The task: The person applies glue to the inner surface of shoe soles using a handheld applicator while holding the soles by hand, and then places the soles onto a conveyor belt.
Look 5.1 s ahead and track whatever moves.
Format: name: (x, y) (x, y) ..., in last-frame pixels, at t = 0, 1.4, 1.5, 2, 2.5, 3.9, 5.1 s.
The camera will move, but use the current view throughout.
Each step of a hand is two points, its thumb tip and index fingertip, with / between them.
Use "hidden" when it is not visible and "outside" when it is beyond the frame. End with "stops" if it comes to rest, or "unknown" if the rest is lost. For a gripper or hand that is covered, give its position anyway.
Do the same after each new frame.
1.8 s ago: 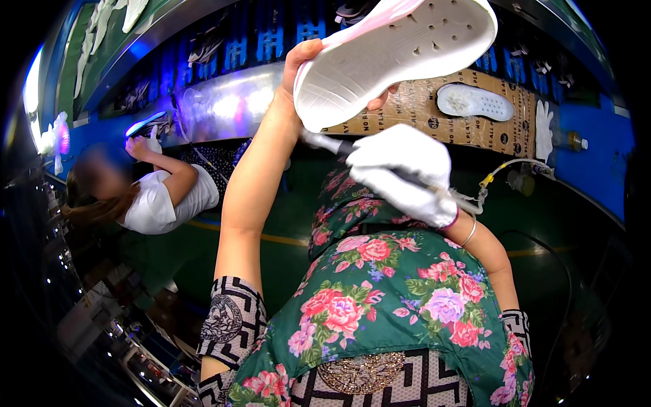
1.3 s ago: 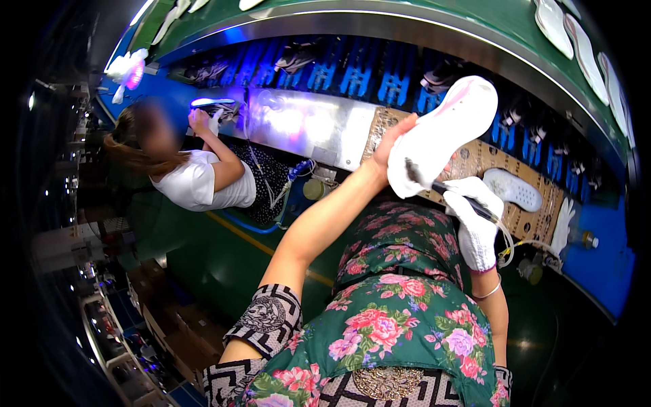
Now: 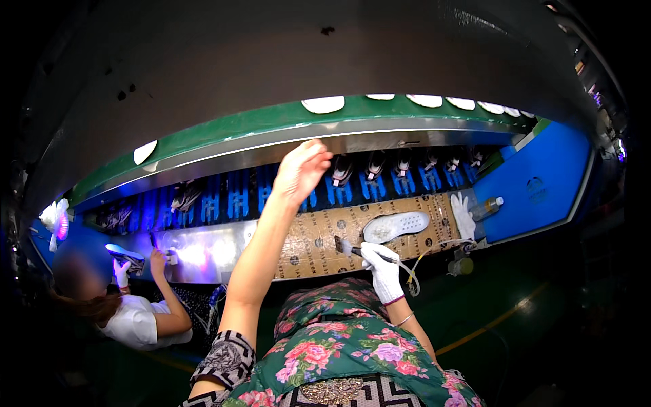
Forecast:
glue applicator brush with hose: (364, 252) (359, 252) (360, 251) (366, 254) (376, 253) (370, 250) (364, 238)
left hand: (315, 146)/(318, 140) (280, 214)/(285, 215) (288, 215)/(290, 218) (287, 226)/(278, 215) (301, 220)/(285, 213) (225, 199)/(228, 167) (141, 125)/(136, 118)
right hand: (366, 251)/(365, 245) (362, 251)/(362, 244) (363, 252)/(362, 245) (366, 251)/(363, 244) (381, 253)/(380, 245) (376, 246)/(376, 243) (369, 232)/(369, 230)

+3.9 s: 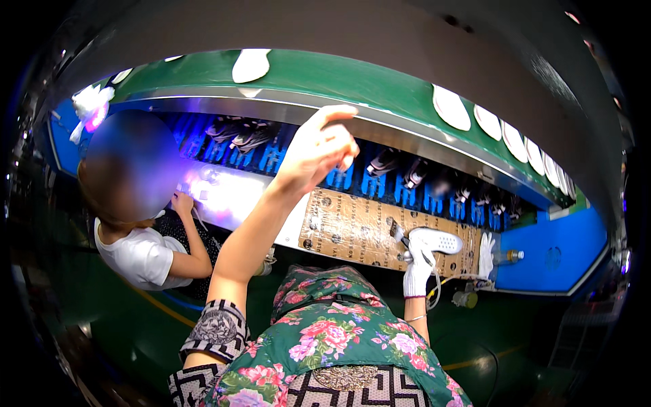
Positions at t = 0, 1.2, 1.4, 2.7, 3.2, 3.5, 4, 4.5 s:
glue applicator brush with hose: (407, 242) (404, 230) (402, 230) (395, 232) (396, 229) (396, 221) (398, 217) (382, 230)
white and pink shoe sole: (251, 65) (251, 65) (251, 65) (239, 41) (211, 51) (205, 82) (317, 228) (345, 243)
white and pink shoe sole: hidden hidden (199, 54) (165, 66) (165, 66) (165, 66) hidden hidden
left hand: (347, 139)/(352, 112) (226, 39)/(221, 31) (213, 60)/(211, 51) (259, 54)/(262, 53) (210, 68)/(207, 63) (206, 98)/(193, 97) (298, 174)/(308, 170) (324, 217)/(363, 233)
right hand: (414, 241)/(414, 238) (411, 226)/(411, 225) (408, 225)/(408, 225) (401, 227)/(402, 227) (404, 226)/(404, 225) (404, 219)/(403, 214) (406, 219)/(406, 208) (383, 237)/(383, 227)

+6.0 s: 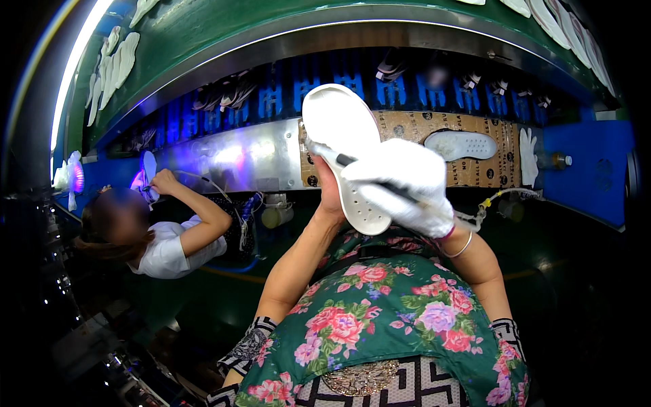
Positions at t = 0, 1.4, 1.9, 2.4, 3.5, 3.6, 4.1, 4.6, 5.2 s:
glue applicator brush with hose: (361, 168) (344, 186) (344, 212) (356, 213) (370, 194) (372, 202) (417, 148) (395, 169) (394, 171)
white and pink shoe sole: (346, 153) (287, 127) (299, 119) (348, 132) (367, 165) (366, 164) (369, 152) (355, 156) (352, 151)
left hand: (308, 145)/(359, 125) (241, 136)/(310, 113) (254, 110)/(332, 110) (309, 100)/(363, 111) (398, 139)/(381, 144) (395, 136)/(380, 142) (342, 121)/(392, 137) (335, 148)/(358, 144) (318, 152)/(370, 132)
right hand: (366, 184)/(354, 166) (342, 213)/(337, 207) (346, 222)/(334, 216) (361, 227)/(347, 219) (382, 192)/(367, 178) (374, 203)/(361, 183) (416, 148)/(414, 135) (391, 175)/(391, 164) (387, 186)/(389, 164)

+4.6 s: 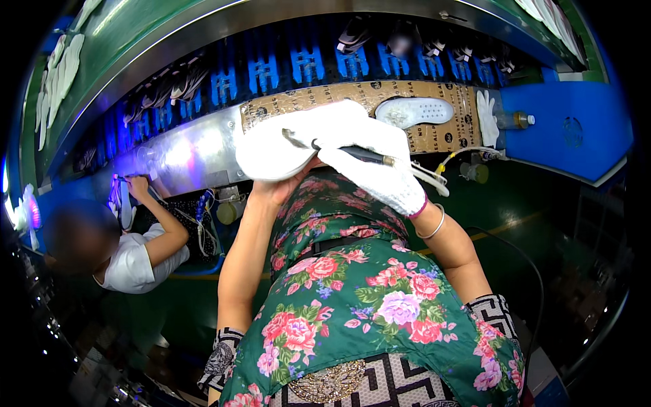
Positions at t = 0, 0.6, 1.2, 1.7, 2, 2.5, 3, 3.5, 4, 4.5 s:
glue applicator brush with hose: (336, 149) (331, 153) (319, 144) (305, 145) (305, 148) (301, 180) (299, 187) (304, 207) (305, 206) (298, 196)
white and pink shoe sole: (297, 137) (289, 132) (294, 123) (279, 108) (267, 107) (259, 112) (268, 109) (278, 117) (293, 131) (237, 127)
left hand: (275, 133)/(299, 124) (254, 142)/(308, 111) (267, 137)/(314, 113) (258, 130)/(310, 108) (236, 130)/(297, 98) (223, 125)/(276, 91) (214, 119)/(280, 83) (211, 111)/(304, 95) (233, 97)/(320, 93) (202, 100)/(303, 95)
right hand: (332, 155)/(331, 144) (325, 170)/(324, 146) (318, 160)/(315, 136) (303, 166)/(300, 136) (307, 173)/(301, 142) (302, 190)/(289, 170) (304, 197)/(293, 189) (303, 220)/(297, 211) (305, 222)/(296, 213) (296, 203)/(291, 192)

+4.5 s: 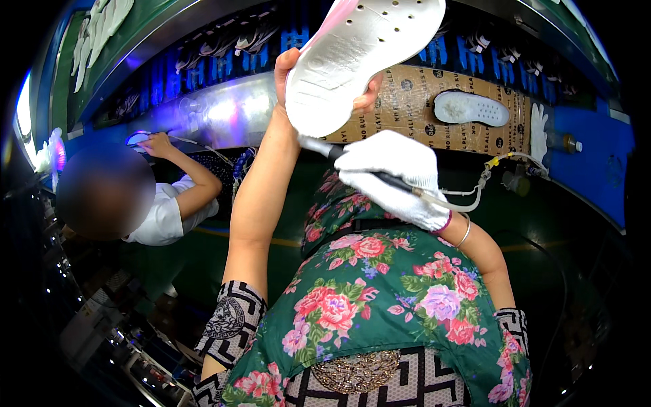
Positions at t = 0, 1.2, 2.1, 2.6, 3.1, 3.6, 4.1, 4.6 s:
glue applicator brush with hose: (358, 164) (363, 151) (393, 100) (393, 99) (386, 87) (421, 90) (395, 127) (388, 107)
white and pink shoe sole: (351, 51) (294, 58) outside outside outside outside outside hidden
white and pink shoe sole: hidden (100, 17) (100, 17) (100, 17) (105, 18) (232, 130) (359, 167) (362, 132)
left hand: (272, 45)/(378, 63) (253, 63)/(316, 43) outside outside (126, 33)/(121, 37) (185, 92)/(190, 80) (339, 127)/(390, 132) (308, 110)/(374, 85)
right hand: (353, 172)/(351, 158) (364, 154)/(359, 143) (406, 99)/(403, 88) (405, 96)/(402, 85) (400, 83)/(396, 71) (439, 90)/(435, 75) (402, 141)/(401, 128) (390, 124)/(384, 104)

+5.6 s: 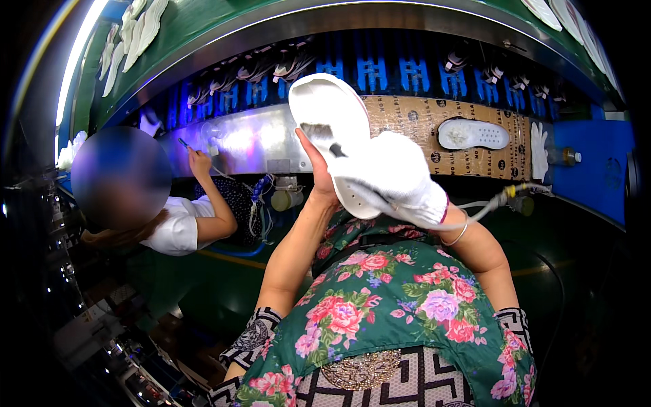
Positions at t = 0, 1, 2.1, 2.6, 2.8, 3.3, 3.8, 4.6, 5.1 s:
glue applicator brush with hose: (348, 161) (342, 184) (358, 187) (357, 183) (366, 179) (365, 175) (394, 123) (380, 139) (371, 137)
white and pink shoe sole: (336, 142) (301, 118) (349, 120) (365, 133) (363, 137) (350, 120) (355, 124) (337, 121) (354, 110)
left hand: (290, 132)/(344, 107) (258, 120)/(320, 100) (310, 85)/(366, 95) (380, 93)/(381, 114) (391, 102)/(386, 108) (365, 80)/(372, 106) (349, 115)/(367, 107) (303, 133)/(354, 105) (330, 131)/(377, 111)
right hand: (356, 176)/(342, 165) (350, 202)/(334, 193) (364, 207)/(355, 201) (368, 198)/(352, 191) (367, 193)/(357, 186) (361, 188)/(355, 176) (389, 129)/(388, 115) (376, 160)/(371, 139) (372, 153)/(373, 123)

